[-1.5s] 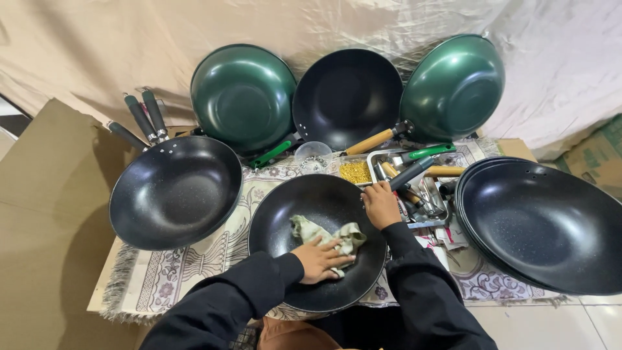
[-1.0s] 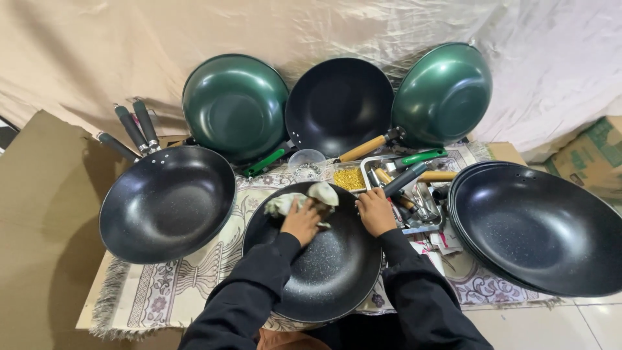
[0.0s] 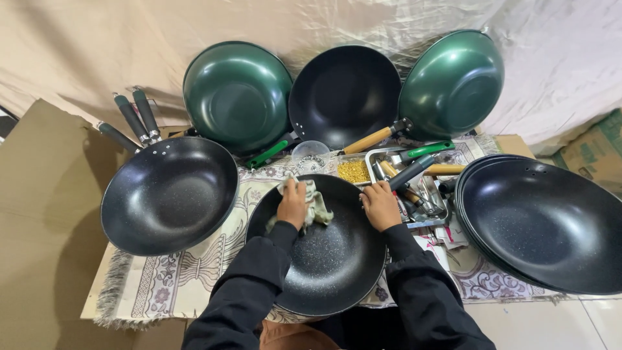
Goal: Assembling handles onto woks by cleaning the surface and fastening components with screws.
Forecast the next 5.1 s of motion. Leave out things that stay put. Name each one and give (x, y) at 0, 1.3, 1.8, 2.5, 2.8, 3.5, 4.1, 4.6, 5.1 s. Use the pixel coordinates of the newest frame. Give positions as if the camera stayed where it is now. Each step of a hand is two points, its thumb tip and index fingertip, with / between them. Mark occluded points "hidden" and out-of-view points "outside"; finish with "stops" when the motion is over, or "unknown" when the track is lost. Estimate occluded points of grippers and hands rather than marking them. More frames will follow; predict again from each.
pale green cleaning rag: (306, 203) (261, 199) (311, 271) (323, 213) (292, 204) (321, 201) (306, 196) (329, 200) (290, 207)
left hand: (307, 201)/(300, 187) (296, 235)/(288, 202) (338, 305)/(335, 281) (361, 243)/(345, 207) (336, 223)/(307, 191) (353, 232)/(344, 198) (344, 217)/(325, 185) (356, 232)/(354, 198) (311, 222)/(306, 206)

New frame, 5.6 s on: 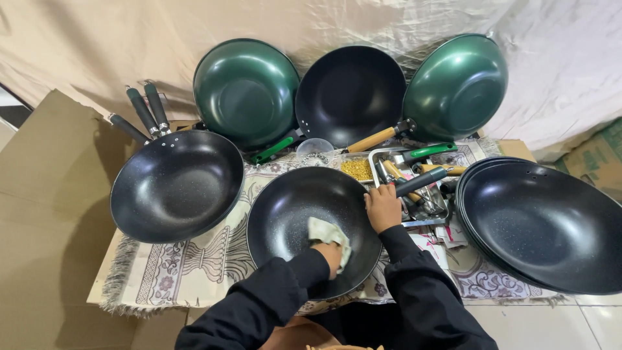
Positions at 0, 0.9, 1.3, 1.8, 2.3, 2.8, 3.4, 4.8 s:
green and black wok with dark handle: (315, 233) (313, 234) (314, 234) (315, 235) (316, 235) (316, 234) (315, 234) (354, 209)
pale green cleaning rag: (328, 238) (323, 241) (335, 254) (379, 185) (391, 185) (408, 183) (422, 190) (407, 63)
left hand: (333, 268)/(335, 253) (321, 233)/(319, 238) (323, 231)/(324, 220) (325, 235)/(325, 220) (327, 235)/(325, 220) (325, 236)/(325, 220) (380, 274)/(367, 237) (337, 195)/(337, 192)
right hand: (365, 194)/(372, 195) (328, 257)/(326, 230) (349, 236)/(341, 235) (392, 187)/(381, 178) (376, 197)/(384, 184) (413, 179)/(416, 177) (438, 204)/(429, 185) (414, 101)/(425, 67)

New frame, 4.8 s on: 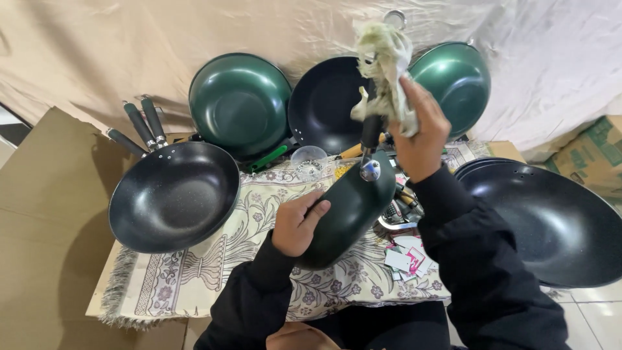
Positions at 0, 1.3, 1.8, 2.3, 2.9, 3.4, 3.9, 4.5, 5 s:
green and black wok with dark handle: (345, 212) (326, 196) (325, 194) (324, 197) (330, 200) (332, 200) (329, 189) (328, 201) (327, 201)
pale green cleaning rag: (386, 74) (383, 156) (299, 197) (379, 153) (364, 136) (381, 157) (312, 231) (320, 167) (315, 175)
left hand: (328, 199)/(329, 196) (292, 181)/(288, 193) (290, 192)/(289, 178) (290, 182)/(288, 188) (298, 187)/(300, 183) (306, 185)/(308, 178) (298, 175)/(296, 169) (305, 186)/(311, 178) (301, 189)/(309, 188)
right hand: (394, 108)/(402, 77) (375, 158)/(368, 161) (305, 206)/(302, 185) (376, 163)/(376, 142) (370, 143)/(363, 138) (380, 165)/(375, 153) (307, 256)/(308, 250) (324, 190)/(320, 174) (318, 201)/(317, 183)

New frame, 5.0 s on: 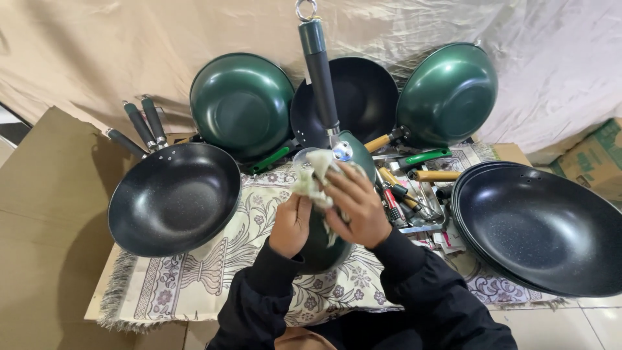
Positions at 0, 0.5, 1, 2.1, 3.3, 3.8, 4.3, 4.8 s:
green and black wok with dark handle: (331, 206) (329, 204) (323, 200) (323, 202) (316, 203) (323, 205) (336, 204) (340, 199)
pale green cleaning rag: (320, 181) (364, 151) (362, 215) (363, 198) (357, 217) hidden hidden hidden
left hand: (305, 194)/(313, 193) (301, 193)/(303, 183) (292, 187)/(290, 176) (290, 192)/(285, 183) (285, 194)/(278, 186) (303, 205)/(291, 188) (351, 211)/(312, 176) (320, 188)/(286, 157)
right hand: (323, 207)/(322, 189) (368, 158)/(364, 149) (357, 194)/(355, 187) (359, 185)/(353, 189) (362, 226)/(363, 206) (346, 239)/(353, 205) (336, 268)/(353, 202) (385, 234)/(380, 194)

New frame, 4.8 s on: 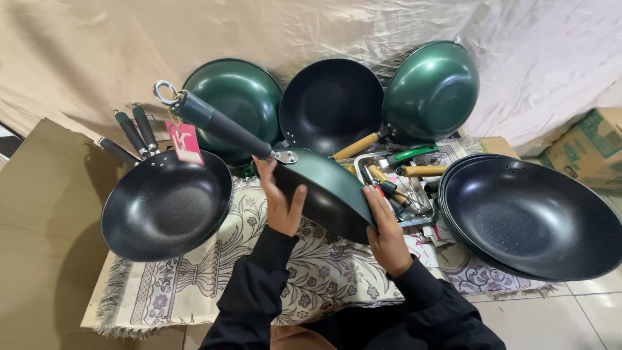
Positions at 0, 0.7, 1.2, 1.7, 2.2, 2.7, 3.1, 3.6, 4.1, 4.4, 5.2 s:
green and black wok with dark handle: (326, 196) (329, 185) (275, 174) (178, 188) (152, 200) (156, 206) (157, 207) (170, 202) stops
left hand: (305, 186)/(271, 157) (287, 209)/(267, 194) (228, 219)/(192, 212) (120, 240)/(87, 240) (96, 241)/(71, 237) (105, 243)/(85, 240) (113, 244)/(90, 241) (170, 243)/(147, 235) (305, 240)/(302, 224) (367, 225)/(372, 217) (466, 217)/(459, 204)
right hand: (372, 229)/(365, 189) (381, 210)/(384, 202) (339, 195)/(339, 186) (245, 197)/(259, 160) (212, 203)/(215, 164) (209, 204)/(218, 169) (209, 203)/(219, 171) (220, 226)/(218, 199) (308, 242)/(298, 207) (412, 215)/(421, 190) (588, 248)/(604, 262)

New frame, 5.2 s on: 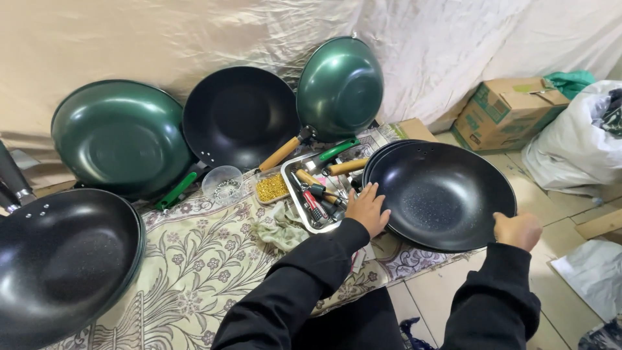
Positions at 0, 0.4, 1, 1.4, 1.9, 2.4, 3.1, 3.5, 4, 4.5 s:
black wok without handle: (442, 196) (454, 191) (460, 154) (301, 189) (223, 265) (224, 268) (231, 278) (227, 272) (225, 274) (219, 279)
left hand: (389, 210)/(382, 197) (387, 213)/(388, 197) (350, 167)/(330, 150) (228, 196)/(219, 180) (163, 261)/(160, 253) (175, 266)/(166, 262) (181, 251)/(173, 248) (181, 223)/(181, 223) (197, 213)/(201, 212) (209, 207)/(211, 205)
right hand: (496, 213)/(510, 222) (516, 205)/(529, 190) (535, 198)/(571, 164) (409, 183)/(421, 163) (307, 217)/(312, 211) (301, 223)/(306, 210) (301, 227)/(298, 215) (298, 223)/(302, 227) (293, 219)/(293, 219) (294, 227)/(288, 215)

